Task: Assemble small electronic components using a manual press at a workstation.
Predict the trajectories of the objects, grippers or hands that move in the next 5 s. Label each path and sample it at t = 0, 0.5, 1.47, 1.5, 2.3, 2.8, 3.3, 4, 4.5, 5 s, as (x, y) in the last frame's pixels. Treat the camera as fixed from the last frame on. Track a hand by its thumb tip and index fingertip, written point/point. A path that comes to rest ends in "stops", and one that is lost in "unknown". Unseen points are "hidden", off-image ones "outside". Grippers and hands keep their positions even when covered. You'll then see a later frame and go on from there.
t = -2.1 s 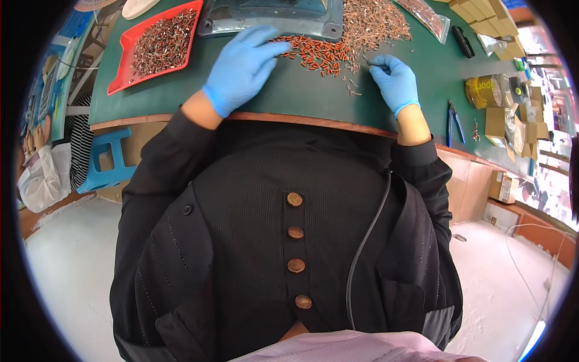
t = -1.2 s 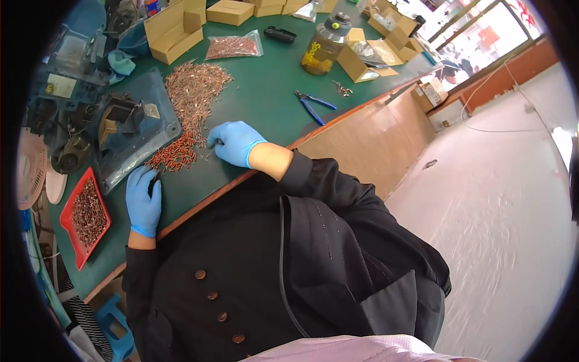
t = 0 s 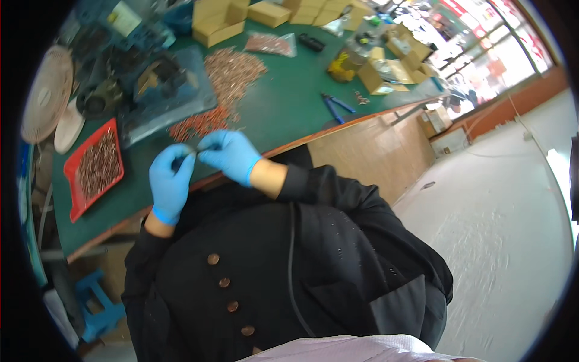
thin copper wire lead: (196, 152) (207, 144) (209, 138) (209, 138) (207, 124) (201, 121) (179, 91) (167, 40) stops
small red cylindrical component: hidden hidden hidden hidden (193, 124) (198, 127) (170, 99) (162, 42) stops
left hand: (190, 155)/(189, 151) (200, 148)/(200, 141) (191, 126)/(189, 125) (191, 127)/(188, 125) (188, 130)/(193, 118) (196, 135)/(195, 125) (167, 105)/(166, 102) (161, 48)/(157, 45) (162, 38)/(159, 37) (163, 44)/(160, 42)
right hand: (201, 154)/(199, 148) (210, 145)/(208, 143) (215, 138)/(213, 137) (215, 138)/(213, 136) (213, 129)/(210, 123) (202, 121)/(203, 116) (183, 93)/(184, 93) (169, 42)/(174, 44) (169, 41)/(176, 42) (175, 41)/(177, 42)

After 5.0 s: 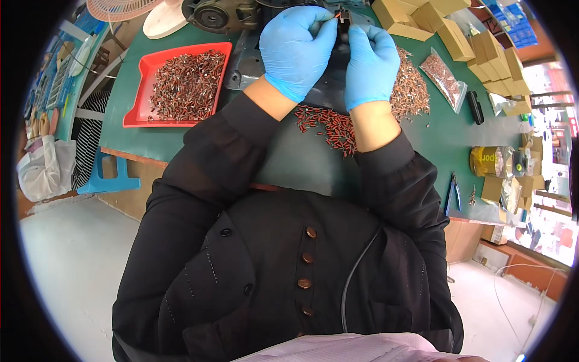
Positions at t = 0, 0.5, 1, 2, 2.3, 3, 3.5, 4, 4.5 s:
thin copper wire lead: hidden hidden hidden hidden hidden (340, 198) (333, 188) (328, 173) (328, 174)
left hand: (337, 23)/(333, 17) (278, 90)/(286, 83) (224, 103)/(223, 93) (290, 147)/(289, 141) (292, 144)/(291, 138) (330, 198)/(340, 193) (324, 191)/(330, 186) (306, 135)/(304, 128) (302, 138)/(304, 132)
right hand: (355, 29)/(353, 30) (386, 131)/(384, 127) (371, 163)/(374, 157) (379, 161)/(380, 160) (374, 165)/(375, 161) (346, 197)/(333, 189) (334, 190)/(333, 185) (334, 180)/(336, 177) (335, 178)/(338, 176)

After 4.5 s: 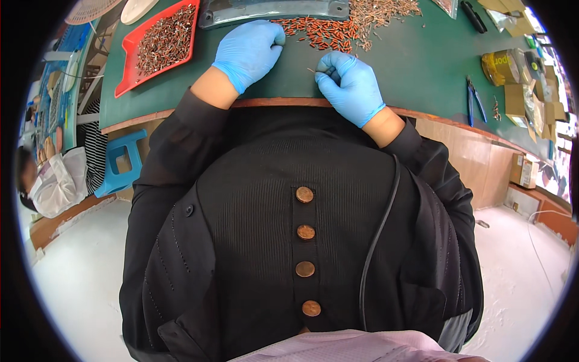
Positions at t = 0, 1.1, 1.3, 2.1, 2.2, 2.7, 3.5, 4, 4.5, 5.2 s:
thin copper wire lead: (311, 71) (310, 41) (311, 39) outside outside outside outside outside hidden hidden
small red cylindrical component: hidden (307, 47) (306, 42) outside outside outside outside outside hidden hidden
left hand: (276, 45)/(277, 39) (293, 47)/(299, 37) (292, 46)/(297, 36) outside outside outside outside outside (156, 44)/(152, 43) (296, 61)/(297, 46)
right hand: (321, 74)/(324, 71) (316, 40)/(315, 38) (315, 45)/(313, 40) outside outside outside outside outside (364, 61)/(368, 56) (345, 51)/(338, 44)

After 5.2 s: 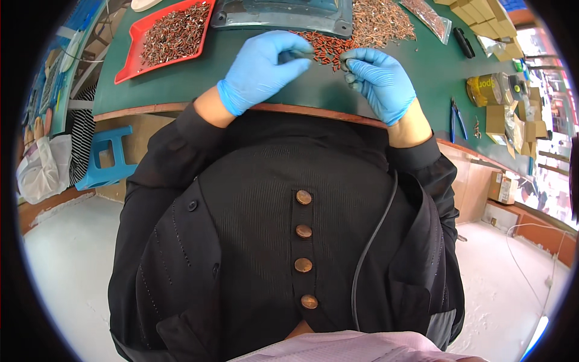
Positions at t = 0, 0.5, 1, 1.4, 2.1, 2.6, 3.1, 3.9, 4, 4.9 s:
thin copper wire lead: (343, 60) (324, 60) (320, 70) (323, 62) (329, 46) (324, 33) outside outside outside outside
small red cylindrical component: hidden hidden hidden hidden hidden (321, 41) (291, 6) outside outside outside
left hand: (306, 65)/(308, 52) (315, 66)/(320, 57) (273, 36)/(272, 30) (281, 43)/(284, 39) (311, 39)/(313, 32) (318, 49)/(319, 36) (282, 14)/(281, 8) outside outside outside
right hand: (351, 62)/(344, 55) (335, 64)/(329, 55) (325, 75)/(325, 72) unknown

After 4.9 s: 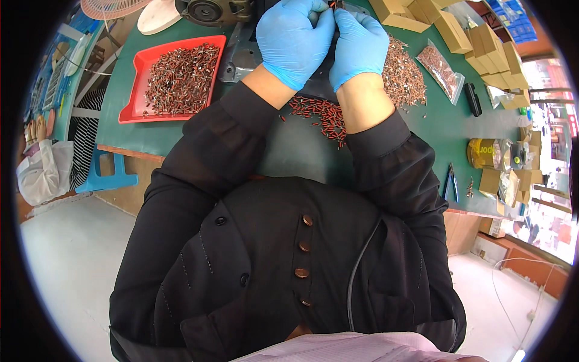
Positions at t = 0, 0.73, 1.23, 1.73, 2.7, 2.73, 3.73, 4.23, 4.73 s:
thin copper wire lead: (336, 5) (321, 38) (292, 130) (333, 174) (334, 186) (335, 185) (341, 183) stops
small red cylindrical component: (331, 5) (315, 41) (284, 132) (328, 176) (335, 181) (335, 180) (337, 183) (336, 185) (336, 189)
left hand: (331, 11)/(327, 11) (308, 50)/(309, 44) (270, 142)/(280, 136) (316, 184)/(322, 171) (320, 189)/(327, 175) (320, 189)/(328, 176) (324, 192)/(329, 178) (325, 194)/(331, 180) (326, 195)/(333, 183)
right hand: (339, 12)/(336, 14) (365, 76)/(361, 73) (357, 149)/(356, 139) (339, 179)/(336, 164) (347, 184)/(345, 172) (347, 183)/(345, 173) (350, 184)/(343, 175) stops

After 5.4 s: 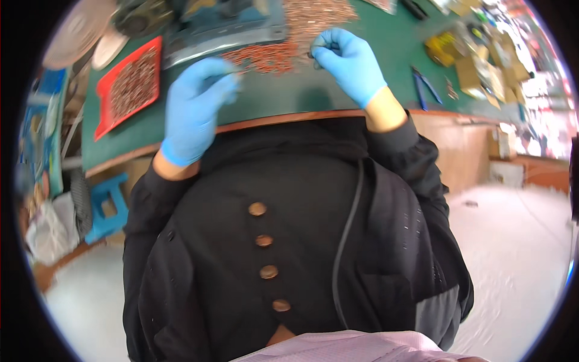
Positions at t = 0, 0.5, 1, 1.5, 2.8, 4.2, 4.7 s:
small red cylindrical component: (228, 91) (226, 91) (223, 99) (227, 108) hidden hidden hidden
left hand: (237, 78)/(240, 72) (223, 97)/(224, 93) (220, 104)/(220, 102) (225, 112)/(224, 110) (241, 95)/(242, 93) (236, 101)/(237, 88) (228, 112)/(228, 97)
right hand: (324, 50)/(323, 46) (453, 86)/(455, 86) (321, 64)/(321, 57) (298, 81)/(300, 74) (286, 88)/(290, 81) (261, 102)/(252, 99) (255, 107)/(248, 102)

